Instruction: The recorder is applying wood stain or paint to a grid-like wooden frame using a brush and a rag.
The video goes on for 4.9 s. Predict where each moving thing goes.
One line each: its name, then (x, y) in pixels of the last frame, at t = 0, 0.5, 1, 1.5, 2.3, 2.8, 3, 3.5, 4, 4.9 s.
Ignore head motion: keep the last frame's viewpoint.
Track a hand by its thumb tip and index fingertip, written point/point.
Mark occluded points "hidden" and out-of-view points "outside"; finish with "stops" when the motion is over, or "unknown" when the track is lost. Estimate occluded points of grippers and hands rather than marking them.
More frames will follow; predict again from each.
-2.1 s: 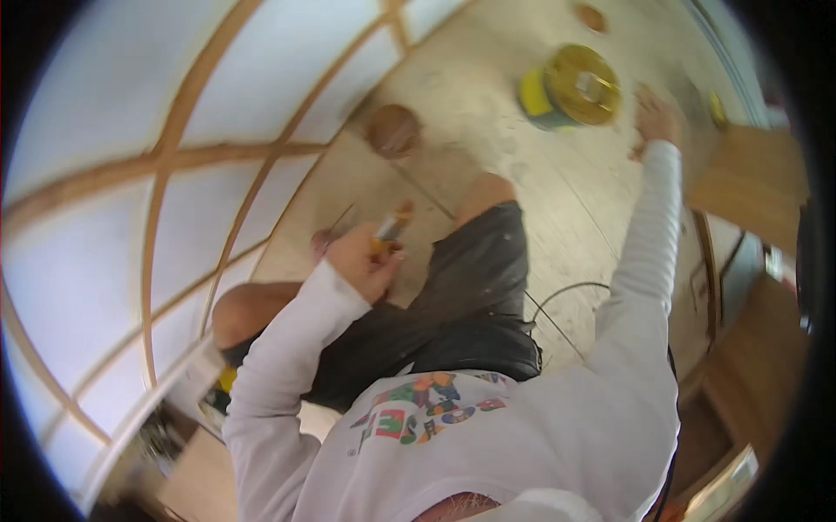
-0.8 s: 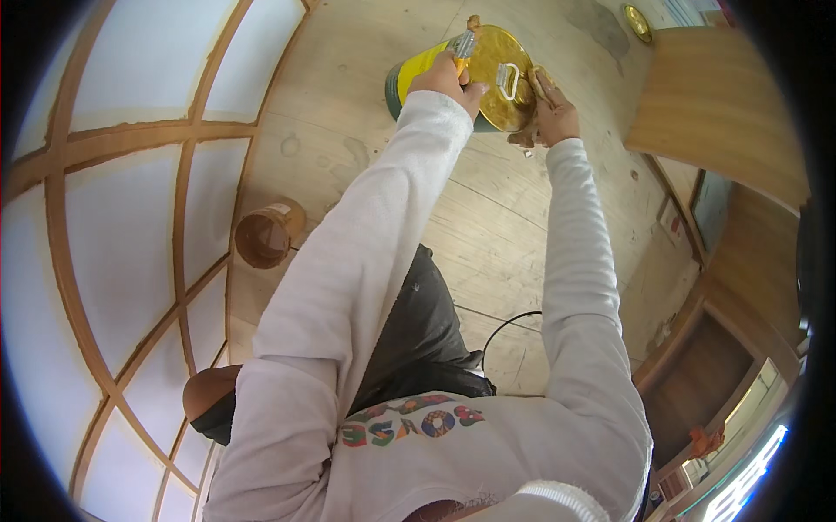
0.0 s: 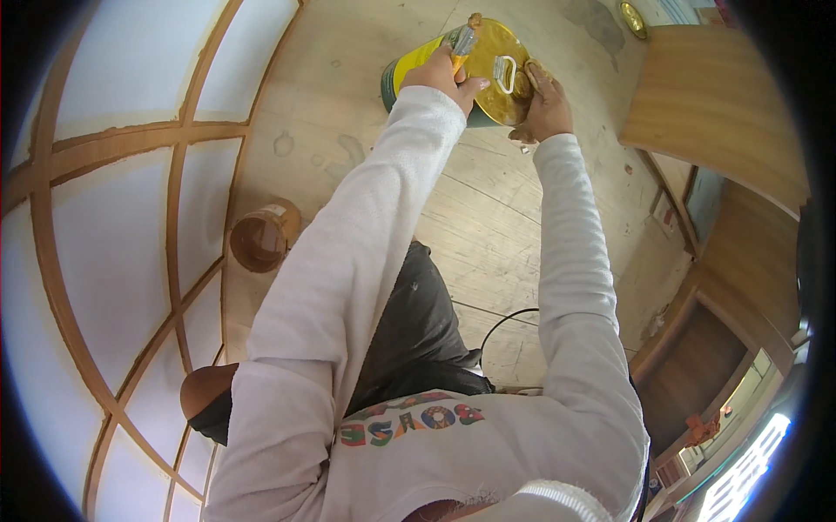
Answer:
yellow-handled paintbrush: (462, 48) (427, 59) (387, 175) (313, 376) (293, 443) (289, 459) (291, 459) (289, 454) stops
stained rag: (526, 125) (521, 117) (510, 110) (354, 263) (254, 334) (237, 350) (235, 347) (238, 344) (233, 355) (229, 366)
green and yellow can with gold lid: (468, 76) (466, 76) (441, 85) (438, 93) stops
left hand: (488, 82)/(451, 77) (458, 89)/(426, 88) (417, 205)/(394, 177) (342, 392)/(325, 392) (297, 446)/(288, 443) (295, 460)/(284, 462) stops
right hand: (536, 87)/(530, 62) (527, 94)/(520, 67) (482, 76)/(481, 73) (324, 256)/(311, 243) (240, 319)/(243, 306) (226, 338)/(223, 323) (222, 336)/(220, 319) (226, 330)/(221, 314) (218, 339)/(213, 330) (217, 356)/(210, 342)

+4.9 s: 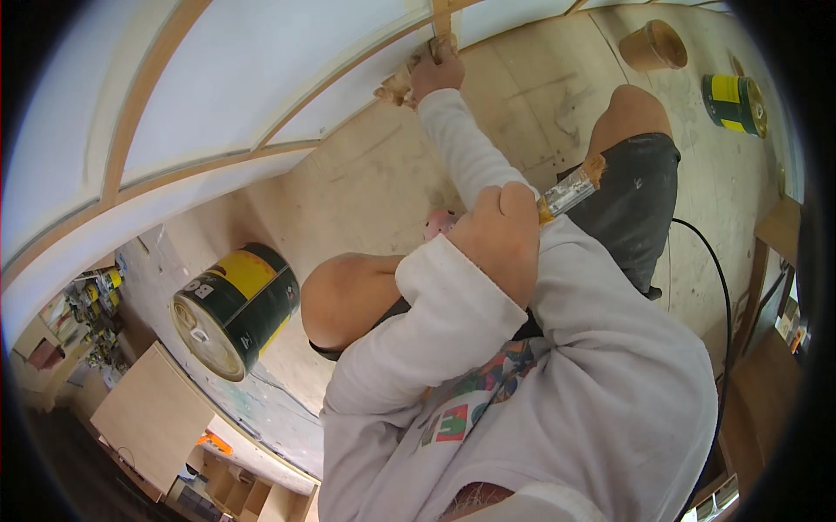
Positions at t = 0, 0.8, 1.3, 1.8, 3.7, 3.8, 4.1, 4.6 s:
stained rag: (401, 85) (416, 83) (399, 81) (419, 89) (452, 94) (451, 94) (460, 112) (448, 95)
left hand: (522, 229)/(506, 216) (532, 229)/(516, 216) (535, 222)/(516, 208) (525, 234)/(504, 225) (531, 244)/(514, 231) (531, 242)/(513, 229) (518, 243)/(500, 232) (527, 244)/(512, 236)
right hand: (421, 53)/(427, 38) (435, 41)/(439, 33) (415, 38)/(422, 33) (433, 39)/(434, 34) (448, 35)/(453, 38) (446, 34)/(452, 36) (447, 64)/(453, 67) (455, 64)/(462, 63)

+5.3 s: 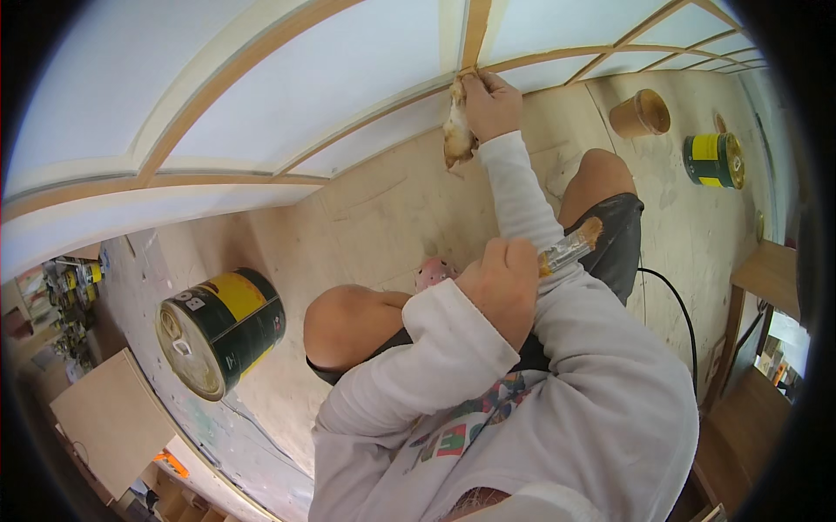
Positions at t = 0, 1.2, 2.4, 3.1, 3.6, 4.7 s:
yellow-handled paintbrush: (555, 258) (520, 232) (569, 204) (667, 159) (657, 171) (684, 292)
stained rag: (457, 128) (533, 36) (713, 232) (732, 157) stops
left hand: (530, 279)/(517, 262) (532, 253)/(498, 246) (588, 229)/(571, 227) (680, 161)/(671, 165) (610, 251)/(606, 237) (658, 318)/(651, 309)
right hand: (469, 73)/(463, 74) (537, 0)/outside (726, 199)/(724, 206) (691, 183)/(682, 160) (655, 189)/(648, 193) (669, 299)/(662, 302)

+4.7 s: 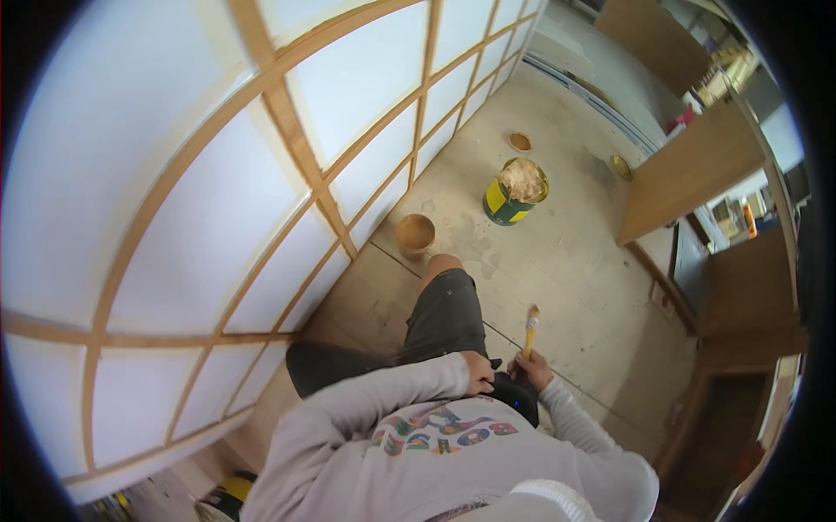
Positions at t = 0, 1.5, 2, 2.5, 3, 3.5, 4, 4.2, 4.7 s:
yellow-handled paintbrush: (530, 337) (452, 217) (444, 216) (454, 226) (467, 239) (489, 291) (511, 343) (509, 297) (484, 177)
left hand: (487, 389)/(484, 383) (365, 391)/(360, 385) (402, 494)/(401, 490) (389, 469)/(386, 465) (380, 463)/(376, 458) (354, 457)/(356, 450) (381, 400)/(380, 390) (369, 397)/(368, 389) (345, 376)/(334, 366)
right hand: (517, 354)/(514, 358) (452, 213)/(456, 208) (436, 218)/(445, 208) (457, 222)/(461, 219) (472, 240)/(476, 238) (492, 295)/(489, 300) (507, 350)/(505, 353) (512, 303)/(514, 302) (503, 186)/(504, 181)

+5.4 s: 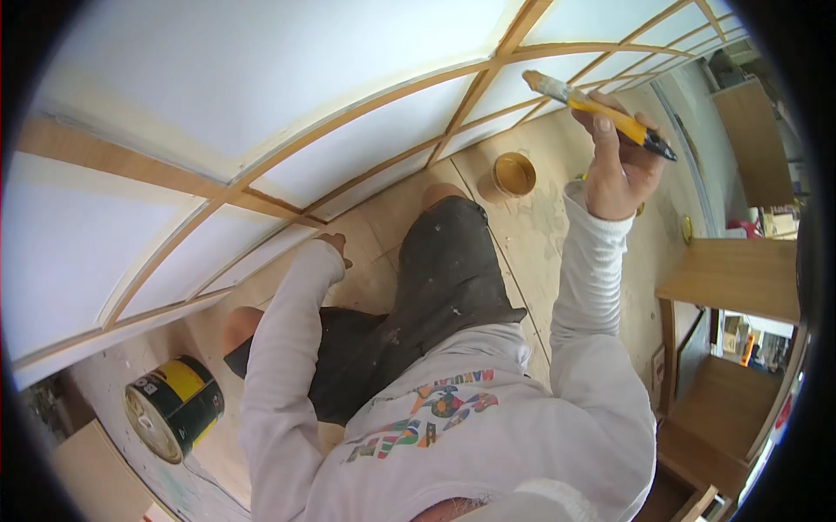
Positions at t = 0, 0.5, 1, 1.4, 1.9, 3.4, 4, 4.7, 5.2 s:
yellow-handled paintbrush: (598, 112) (578, 61) (560, 61) (547, 49) (555, 45) (562, 51) (540, 50) (433, 82) (475, 82)
left hand: (350, 264)/(340, 240) (345, 244)/(336, 216) (348, 243)/(339, 216) (347, 241)/(337, 216) (348, 240)/(338, 215) (348, 236)/(337, 203) (349, 234)/(339, 201) (348, 238)/(339, 207) (352, 236)/(344, 207)
right hand: (604, 116)/(636, 109) (582, 58)/(614, 45) (557, 60)/(597, 43) (536, 51)/(573, 28) (545, 40)/(578, 23) (552, 50)/(586, 30) (534, 47)/(560, 25) (422, 81)/(458, 35) (466, 83)/(495, 47)

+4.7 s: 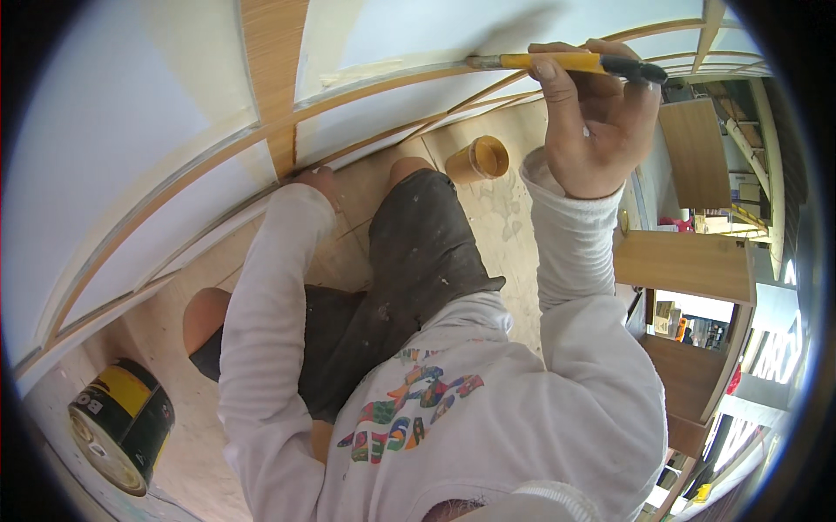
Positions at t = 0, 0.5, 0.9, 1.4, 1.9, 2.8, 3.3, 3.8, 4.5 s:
yellow-handled paintbrush: (555, 61) (571, 72) (489, 75) (441, 33) (457, 36) (559, 136) (505, 160) (516, 161) (556, 158)
left hand: (332, 208)/(321, 174) (338, 206)/(327, 174) (337, 206)/(324, 174) (331, 200)/(323, 176) (333, 198)/(320, 175) (325, 214)/(312, 180) (312, 224)/(303, 189) (315, 223)/(306, 188) (330, 223)/(314, 189)
right hand: (544, 56)/(594, 39) (560, 70)/(600, 55) (473, 75)/(528, 45) (437, 32)/outside (434, 35)/outside (556, 135)/(570, 125) (501, 159)/(509, 151) (515, 158)/(523, 151) (559, 159)/(558, 154)

